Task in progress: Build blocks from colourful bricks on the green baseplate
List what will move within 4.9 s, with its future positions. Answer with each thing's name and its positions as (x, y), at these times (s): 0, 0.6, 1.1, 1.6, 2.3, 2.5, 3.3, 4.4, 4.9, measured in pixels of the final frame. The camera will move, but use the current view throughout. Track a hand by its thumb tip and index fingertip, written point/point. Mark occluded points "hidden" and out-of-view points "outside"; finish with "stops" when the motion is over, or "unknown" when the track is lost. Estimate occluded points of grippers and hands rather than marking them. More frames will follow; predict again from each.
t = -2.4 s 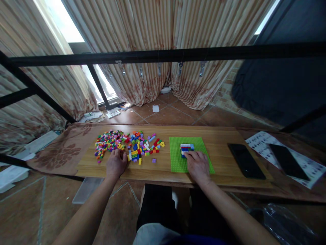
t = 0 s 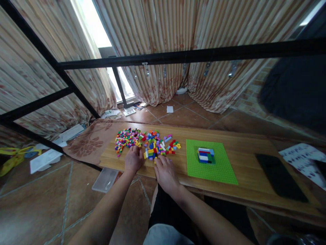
yellow brick: (155, 161) hidden hidden (199, 168) (205, 162) stops
right hand: (156, 167)/(154, 163) (155, 161)/(153, 161) (155, 166)/(152, 168) (200, 170)/(198, 165) (209, 164)/(206, 162) (208, 162)/(205, 160) (207, 162)/(204, 160) (228, 174)/(222, 170) unknown

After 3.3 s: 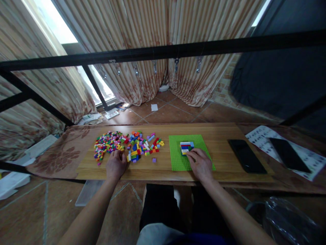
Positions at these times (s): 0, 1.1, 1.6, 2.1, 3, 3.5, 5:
dark blue brick: (134, 161) (134, 161) (134, 161) (134, 161) (133, 163) (139, 161) (156, 164)
light blue brick: hidden hidden hidden hidden (133, 162) (139, 161) (157, 164)
right hand: (188, 155)/(186, 154) (202, 165)/(197, 161) unknown

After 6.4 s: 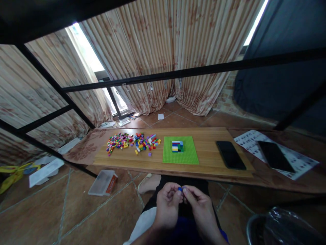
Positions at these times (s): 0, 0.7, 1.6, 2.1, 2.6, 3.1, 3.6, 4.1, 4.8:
dark blue brick: (180, 189) (148, 157) (152, 159) (152, 159) (155, 162) (153, 162) (143, 155) (148, 151) (148, 151)
light blue brick: (182, 189) (182, 151) stops
purple brick: (150, 154) (150, 154) (150, 154) (150, 154) (150, 154) (150, 154) (149, 155) (163, 159) (183, 145)
left hand: (184, 192)/(182, 191) (150, 157)/(148, 157) (153, 158)/(152, 158) (153, 158)/(152, 158) (156, 161)/(155, 160) (153, 161)/(152, 160) (142, 155)/(144, 152) (144, 154)/(144, 151) (145, 155)/(145, 152)
right hand: (183, 190)/(180, 190) (182, 150)/(180, 152) (179, 149)/(179, 152) (180, 150)/(179, 154) (180, 160)/(177, 159) (169, 169)/(164, 169) (151, 156)/(148, 154) (163, 158)/(161, 156) (183, 145)/(183, 144)

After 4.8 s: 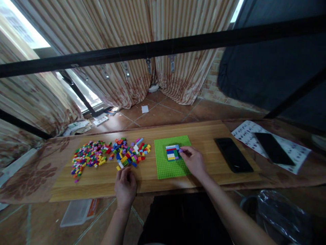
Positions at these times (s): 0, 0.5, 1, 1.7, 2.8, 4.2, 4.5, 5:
right hand: (181, 152)/(180, 149) (183, 152)/(181, 150) (180, 152)/(179, 150) (181, 152)/(179, 151) (178, 149)/(179, 149) (149, 181)/(146, 180) (144, 167)/(141, 163) (140, 162)/(139, 163)

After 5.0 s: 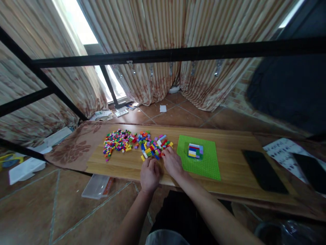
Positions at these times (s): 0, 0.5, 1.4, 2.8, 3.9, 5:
orange brick: (163, 154) (197, 165) (203, 155) stops
right hand: (163, 155)/(161, 156) (199, 167)/(195, 165) (206, 155)/(204, 152) (212, 149)/(210, 150) (186, 187)/(184, 176) (164, 156)/(162, 157)

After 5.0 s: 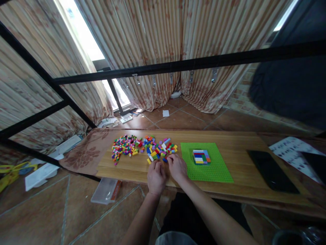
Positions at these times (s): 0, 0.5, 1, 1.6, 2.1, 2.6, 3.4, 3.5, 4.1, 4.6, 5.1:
red brick: hidden (204, 172) (194, 186) (209, 209) (232, 190) (210, 161) (209, 160) (209, 160) (208, 160) (209, 163) hidden
left hand: (161, 167)/(164, 166) (162, 166)/(164, 165) (166, 169)/(166, 167) (217, 214)/(213, 212) (224, 187)/(220, 184) (199, 160)/(193, 153) (207, 159)/(196, 151) (207, 159)/(196, 151) (205, 159)/(195, 151) (196, 168)/(197, 154) (176, 166)/(177, 157)
right hand: (169, 158)/(168, 160) (207, 174)/(204, 175) (200, 186)/(196, 190) (214, 213)/(209, 218) (241, 193)/(232, 190) (216, 162)/(212, 162) (214, 162)/(207, 159) (214, 162)/(208, 159) (213, 158)/(209, 158) (219, 170)/(214, 166) (186, 156)/(189, 145)

